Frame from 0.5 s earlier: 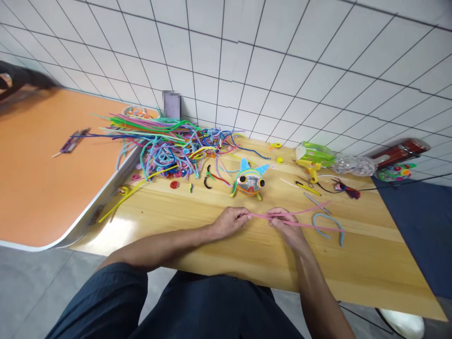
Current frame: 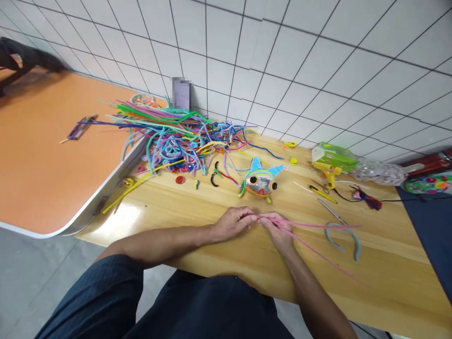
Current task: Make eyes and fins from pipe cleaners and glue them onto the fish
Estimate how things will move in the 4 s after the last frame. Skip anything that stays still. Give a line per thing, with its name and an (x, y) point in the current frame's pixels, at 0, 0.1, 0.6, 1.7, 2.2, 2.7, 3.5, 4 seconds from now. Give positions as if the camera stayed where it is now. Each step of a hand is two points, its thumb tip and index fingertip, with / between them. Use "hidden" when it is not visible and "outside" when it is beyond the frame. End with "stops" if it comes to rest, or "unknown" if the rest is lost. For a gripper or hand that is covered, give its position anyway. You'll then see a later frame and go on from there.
pink pipe cleaner: (311, 248) (312, 248) (298, 224) (298, 220) (292, 214) (291, 211) (274, 216) (276, 236)
pink pipe cleaner: (307, 225) (307, 223) (290, 216) (293, 213) (291, 212) (290, 209) (275, 214) (276, 231)
left hand: (256, 218)/(255, 223) (256, 220)/(256, 222) (259, 224)/(257, 231) (256, 220)/(255, 227) (252, 212)/(251, 221) (254, 214)/(254, 219) (230, 209)/(226, 217) (247, 224)/(245, 231)
right hand: (260, 217)/(259, 216) (261, 218)/(260, 217) (264, 217)/(263, 225) (267, 214)/(265, 218) (281, 209)/(278, 215) (304, 207)/(296, 209) (325, 219)/(322, 218) (253, 228)/(249, 224)

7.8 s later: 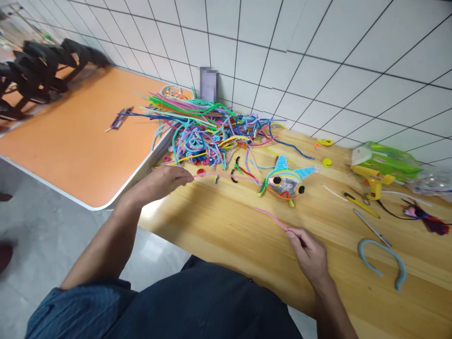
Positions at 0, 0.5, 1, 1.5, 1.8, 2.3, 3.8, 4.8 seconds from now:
pink pipe cleaner: (203, 175) (212, 130) (222, 133) stops
pink pipe cleaner: (288, 230) (284, 230) (284, 230) (274, 217) (222, 175) (215, 168) stops
red pipe cleaner: (201, 172) (201, 172) (199, 172) (220, 177) (234, 187) (261, 215) (263, 218) (264, 217)
left hand: (192, 179)/(194, 184) (197, 144)/(196, 139) (200, 175)/(200, 173) (225, 182)/(225, 180) (237, 186)/(240, 186) (264, 211)/(256, 216) (267, 215)/(258, 223) (260, 225)/(255, 227)
right hand: (288, 232)/(284, 234) (281, 230)/(277, 232) (279, 230)/(276, 232) (271, 217)/(265, 217) (238, 192)/(237, 173) (265, 212)/(263, 214) (264, 215)/(263, 225) (261, 218)/(259, 217)

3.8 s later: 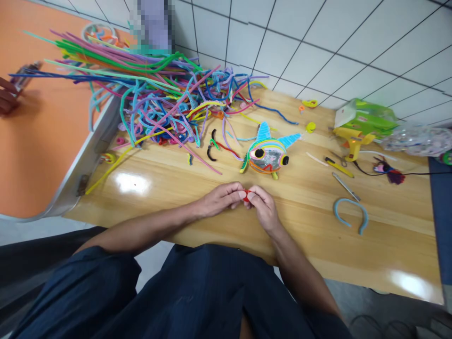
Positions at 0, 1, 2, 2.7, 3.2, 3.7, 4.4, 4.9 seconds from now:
red pipe cleaner: (246, 196) (248, 194) (246, 193) (245, 199) (259, 196) (263, 216) (272, 218) (270, 216)
left hand: (249, 194)/(242, 202) (244, 204)/(239, 206) (244, 195)/(244, 185) (241, 187)/(224, 193) (247, 205)/(239, 196) (272, 214)/(258, 217) (268, 221)/(261, 229) (268, 219)/(260, 225)
right hand: (247, 193)/(247, 202) (244, 196)/(242, 194) (242, 200)/(251, 205) (253, 207)/(259, 220) (267, 203)/(264, 202) (269, 215)/(268, 209) (297, 205)/(288, 209) (319, 205)/(314, 204)

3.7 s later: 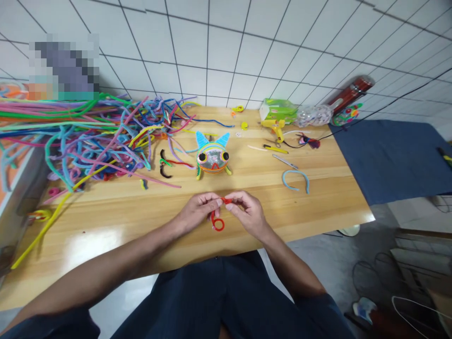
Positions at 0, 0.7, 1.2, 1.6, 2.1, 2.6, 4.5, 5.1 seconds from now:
red pipe cleaner: (218, 207) (230, 207) (230, 206) (230, 204) (233, 207) (230, 199) (209, 197) (206, 194)
yellow hot glue gun: (275, 126) (275, 126) (275, 126) (275, 126) (275, 126) (275, 126) (277, 124) (269, 171)
left hand: (226, 202)/(221, 211) (229, 210)/(227, 220) (229, 209)/(226, 218) (228, 205)/(225, 214) (231, 212)/(226, 221) (228, 200)/(223, 210) (219, 195)/(218, 197) (219, 195)/(218, 199)
right hand: (225, 204)/(225, 200) (242, 187)/(241, 194) (259, 181)/(259, 182) (243, 199)/(242, 195) (252, 178)/(254, 182) (254, 191)/(255, 191) (269, 127)/(271, 126) (266, 179)/(269, 179)

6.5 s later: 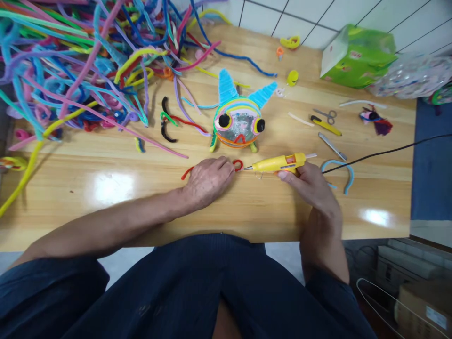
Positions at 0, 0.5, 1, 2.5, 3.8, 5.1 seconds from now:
left hand: (232, 170)/(229, 173) (233, 173)/(230, 176) (233, 174)/(235, 174) (237, 172)/(241, 172) (237, 173)/(240, 172) (235, 169)/(235, 173)

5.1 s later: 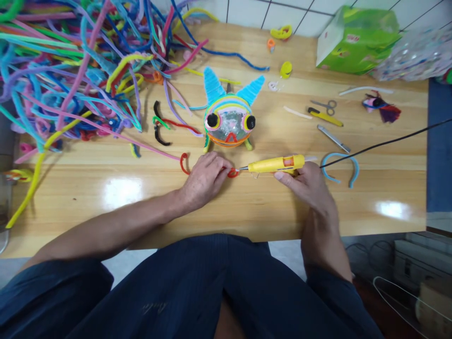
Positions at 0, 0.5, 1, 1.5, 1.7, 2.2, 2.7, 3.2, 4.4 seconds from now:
yellow hot glue gun: (277, 165) (274, 165) (273, 166) (273, 166) (274, 166) (272, 164) (267, 154) (274, 155) (260, 185)
left hand: (230, 168)/(230, 172) (232, 170)/(231, 175) (231, 171)/(233, 175) (231, 171)/(233, 175) (231, 170)/(234, 175) (228, 169)/(230, 174) (223, 162)/(224, 167) (223, 163)/(226, 168) (225, 165)/(227, 164)
right hand: (271, 172)/(282, 179) (270, 173)/(280, 179) (271, 174)/(282, 180) (270, 174)/(285, 181) (270, 174)/(286, 180) (269, 172)/(280, 178) (264, 162)/(271, 162) (268, 162)/(269, 161) (268, 187)/(261, 171)

